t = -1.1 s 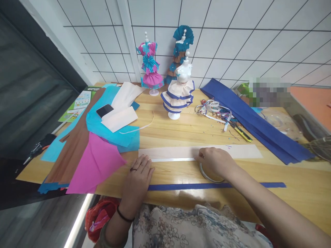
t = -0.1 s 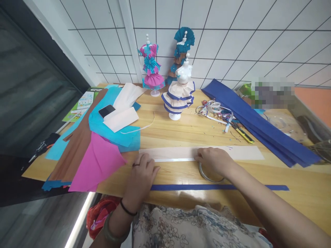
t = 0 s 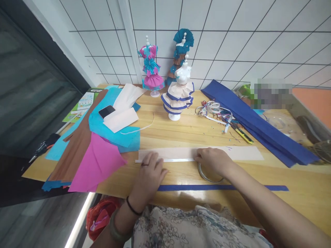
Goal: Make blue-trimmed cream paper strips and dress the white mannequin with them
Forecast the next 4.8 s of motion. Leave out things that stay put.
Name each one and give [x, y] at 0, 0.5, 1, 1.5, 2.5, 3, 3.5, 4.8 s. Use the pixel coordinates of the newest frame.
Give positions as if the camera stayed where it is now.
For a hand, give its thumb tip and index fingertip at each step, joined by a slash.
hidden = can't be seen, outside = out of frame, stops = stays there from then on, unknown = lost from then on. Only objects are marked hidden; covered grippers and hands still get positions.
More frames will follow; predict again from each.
roll of white double-sided tape: [211, 172] [212, 173] [212, 172] [215, 170] [221, 170] [222, 167] [230, 174] [242, 174]
long cream paper strip: [197, 154] [197, 153] [198, 153] [198, 153] [199, 157] [198, 156] [201, 156] [209, 158]
left hand: [166, 170]/[162, 161] [169, 174]/[168, 160] [168, 178]/[163, 159] [174, 178]/[169, 158] [196, 172]/[198, 168] [194, 169]/[197, 163] [196, 168]/[197, 163] [197, 167]/[198, 164]
right hand: [197, 157]/[202, 160] [198, 157]/[201, 161] [199, 157]/[204, 161] [199, 157]/[206, 161] [207, 155]/[215, 164] [209, 156]/[213, 163] [223, 164]/[216, 159] [229, 160]/[227, 164]

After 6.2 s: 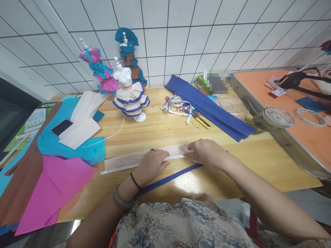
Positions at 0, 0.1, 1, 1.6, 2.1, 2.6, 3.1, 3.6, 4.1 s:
roll of white double-sided tape: [200, 158] [200, 159] [202, 161] [202, 162] [201, 160] [203, 161] [203, 160] [205, 157] [216, 152]
long cream paper strip: [171, 152] [171, 152] [169, 152] [168, 153] [169, 151] [164, 155] [168, 152] stops
left hand: [169, 163]/[169, 158] [169, 163]/[170, 157] [187, 150]/[187, 152] [187, 147]/[197, 141] [157, 153]/[164, 148] [122, 180]/[115, 166] [143, 169]/[140, 160] [172, 169]/[172, 160] [172, 167]/[173, 156]
right hand: [187, 153]/[193, 155] [189, 155]/[192, 153] [198, 157]/[193, 153] [197, 157]/[200, 159] [197, 155]/[201, 160] [197, 154]/[199, 158] [198, 154]/[202, 158] [201, 153]/[200, 153] [210, 148]/[210, 149]

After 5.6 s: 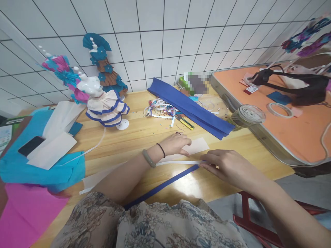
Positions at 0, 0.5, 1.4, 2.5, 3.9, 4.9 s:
roll of white double-sided tape: [213, 166] [208, 158] hidden hidden hidden [209, 159]
left hand: [192, 158]/[190, 146] [196, 154]/[193, 145] [197, 148]/[193, 145] [197, 145]/[194, 144] [151, 202]/[149, 173] [129, 195]/[122, 173]
right hand: [203, 164]/[201, 162] [197, 153]/[204, 156] [198, 150]/[201, 153] stops

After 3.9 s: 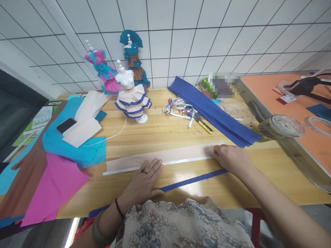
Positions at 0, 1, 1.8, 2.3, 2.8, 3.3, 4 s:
roll of white double-sided tape: hidden [227, 166] [243, 167] [269, 160] [261, 156] [264, 155] [260, 152]
long cream paper strip: [169, 156] [171, 157] [176, 155] stops
left hand: [163, 194]/[163, 167] [144, 183]/[139, 162] [220, 183]/[215, 163] [215, 183]/[213, 164] [215, 182]/[214, 164] [219, 182]/[218, 160] [224, 185]/[221, 160]
right hand: [214, 153]/[221, 157] [214, 153]/[220, 157] [223, 153]/[228, 157] [245, 154]/[249, 159] [241, 150]/[242, 152] [243, 150]/[244, 154] [239, 149]/[245, 156]

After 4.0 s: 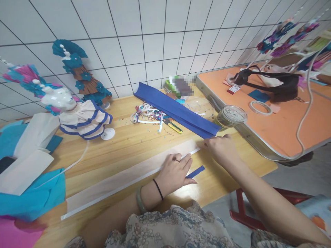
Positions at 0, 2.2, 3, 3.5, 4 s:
roll of white double-sided tape: [218, 146] [225, 145] [227, 150] [218, 160] [207, 173]
left hand: [197, 185]/[192, 160] [198, 185]/[196, 158] [197, 184]/[195, 157] [179, 197]/[173, 164] [142, 207]/[135, 173]
right hand: [205, 144]/[211, 149] [204, 144]/[211, 147] [208, 146]/[211, 147] [207, 150]/[211, 139] [155, 193]/[147, 175]

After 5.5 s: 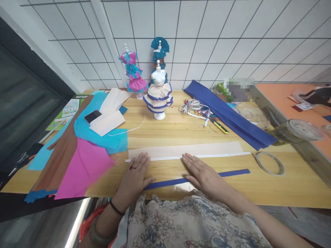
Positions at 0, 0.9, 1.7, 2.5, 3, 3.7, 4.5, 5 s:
roll of white double-sided tape: [269, 163] [269, 163] [277, 164] [277, 166] [275, 166] [298, 162] [273, 164] [271, 160]
right hand: [187, 176]/[182, 159] [253, 160]/[248, 152] [253, 152]/[254, 157] [251, 152]/[263, 158] [252, 152]/[265, 157] [267, 148]/[283, 154] [247, 150]/[251, 151] [232, 155]/[224, 147]

